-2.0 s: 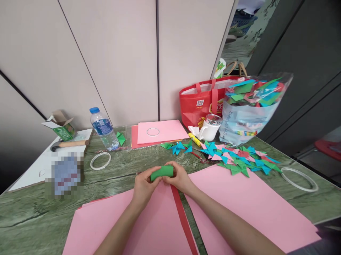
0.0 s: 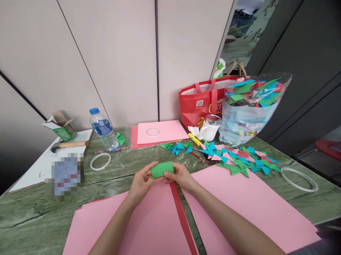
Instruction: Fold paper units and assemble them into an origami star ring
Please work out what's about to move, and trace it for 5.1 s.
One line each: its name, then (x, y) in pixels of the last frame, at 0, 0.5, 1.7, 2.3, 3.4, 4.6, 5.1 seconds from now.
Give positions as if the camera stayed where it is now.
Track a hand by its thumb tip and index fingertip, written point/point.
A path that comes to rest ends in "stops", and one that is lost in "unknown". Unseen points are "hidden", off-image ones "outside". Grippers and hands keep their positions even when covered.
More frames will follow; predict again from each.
left hand: (158, 177)/(159, 161) (155, 167)/(151, 159) (164, 182)/(167, 171) (162, 175)/(146, 155) (161, 174)/(158, 172) (162, 175)/(158, 173) (159, 173)/(156, 173)
right hand: (164, 174)/(164, 170) (160, 184)/(157, 168) (168, 168)/(164, 165) (162, 176)/(167, 166) (162, 176)/(168, 170) (165, 179)/(162, 172) (161, 180)/(160, 174)

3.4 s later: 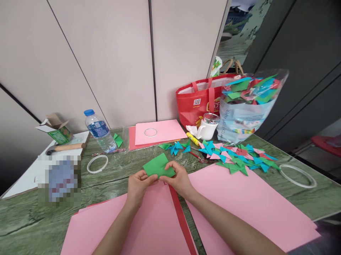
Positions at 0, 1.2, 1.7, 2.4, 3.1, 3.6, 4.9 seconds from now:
left hand: (159, 175)/(156, 173) (160, 176)/(156, 175) (157, 175)/(154, 174) (156, 175)/(156, 174) (152, 172)/(152, 168) (149, 169)/(149, 164) (158, 175)/(156, 166)
right hand: (161, 177)/(166, 171) (164, 180)/(160, 174) (159, 182)/(158, 175) (161, 176)/(162, 172) (162, 173)/(168, 167) (160, 179)/(155, 173) (160, 171)/(167, 172)

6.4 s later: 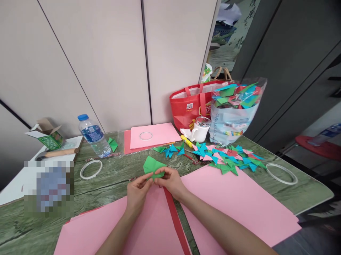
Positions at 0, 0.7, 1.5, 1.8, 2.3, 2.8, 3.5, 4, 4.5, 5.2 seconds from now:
green origami paper: (154, 167) (155, 174) (154, 175) (152, 175) (152, 170) (153, 169) (153, 169) (154, 169) (153, 170) (150, 170)
left hand: (154, 179)/(152, 174) (151, 181)/(151, 176) (147, 173)/(143, 160) (148, 175)/(149, 167) (151, 177)/(150, 166) (155, 179)/(151, 165) (154, 179)/(150, 165) (152, 177)/(150, 165) (154, 180)/(150, 166) (150, 179)/(149, 166)
right hand: (155, 179)/(156, 174) (159, 175)/(157, 172) (156, 178)/(155, 176) (159, 178)/(152, 177) (153, 180)/(156, 178) (154, 175)/(160, 175) (155, 176)/(164, 169) (156, 175)/(165, 165) (156, 174)/(159, 170) (157, 174)/(158, 167)

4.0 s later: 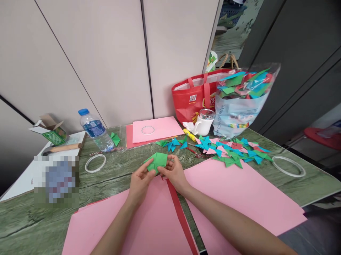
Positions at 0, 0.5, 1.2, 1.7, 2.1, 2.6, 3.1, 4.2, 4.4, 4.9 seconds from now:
green origami paper: (157, 162) (156, 164) (153, 163) (154, 164) (153, 168) (154, 169) (155, 169) (154, 165) stops
left hand: (155, 170)/(153, 159) (156, 174)/(152, 159) (153, 172)/(151, 160) (148, 167)/(145, 156) (149, 168)/(149, 160) (152, 172)/(151, 161) (155, 176)/(155, 161) (157, 175)/(153, 159) stops
right hand: (159, 168)/(167, 159) (159, 167)/(161, 164) (160, 168)/(161, 161) (161, 167)/(162, 166) (161, 167)/(156, 166) (158, 180)/(156, 172) (160, 185)/(159, 175) (158, 171)/(162, 168) stops

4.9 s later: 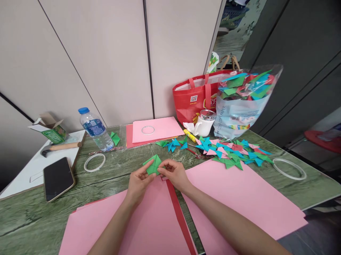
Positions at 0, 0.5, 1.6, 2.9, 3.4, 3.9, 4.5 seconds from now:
green origami paper: (153, 165) (153, 165) (152, 164) (152, 165) (153, 166) (151, 165) (159, 177)
left hand: (158, 174)/(153, 160) (159, 175)/(154, 159) (156, 173)/(154, 160) (158, 173)/(157, 166) (158, 175)/(157, 164) (156, 174)/(155, 162) (153, 169)/(146, 156)
right hand: (158, 169)/(160, 170) (158, 169)/(161, 168) (162, 168)/(161, 166) (158, 175)/(161, 162) (162, 172)/(159, 162) (163, 170)/(157, 161) (161, 167)/(158, 166)

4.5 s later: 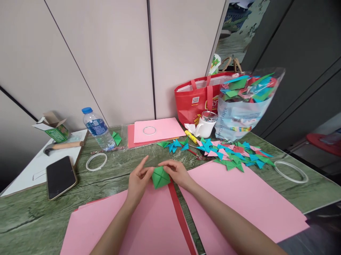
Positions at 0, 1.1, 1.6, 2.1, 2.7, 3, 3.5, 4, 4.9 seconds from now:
green origami paper: (160, 177) (157, 172) (158, 174) (158, 172) (154, 162) (155, 163) (156, 162) (156, 163) (157, 165)
left hand: (154, 169)/(147, 156) (158, 173)/(156, 170) (156, 171)/(155, 173) (156, 172)/(156, 168) (155, 173)/(157, 167) (156, 174)/(158, 170) (157, 173)/(156, 171) (157, 172)/(154, 167) (159, 172)/(156, 169)
right hand: (163, 167)/(159, 167) (160, 172)/(160, 170) (159, 175)/(159, 171) (163, 168)/(162, 168) (161, 172)/(161, 167) (161, 174)/(160, 168) (160, 171)/(162, 171) (159, 172)/(166, 166) (159, 173)/(161, 166)

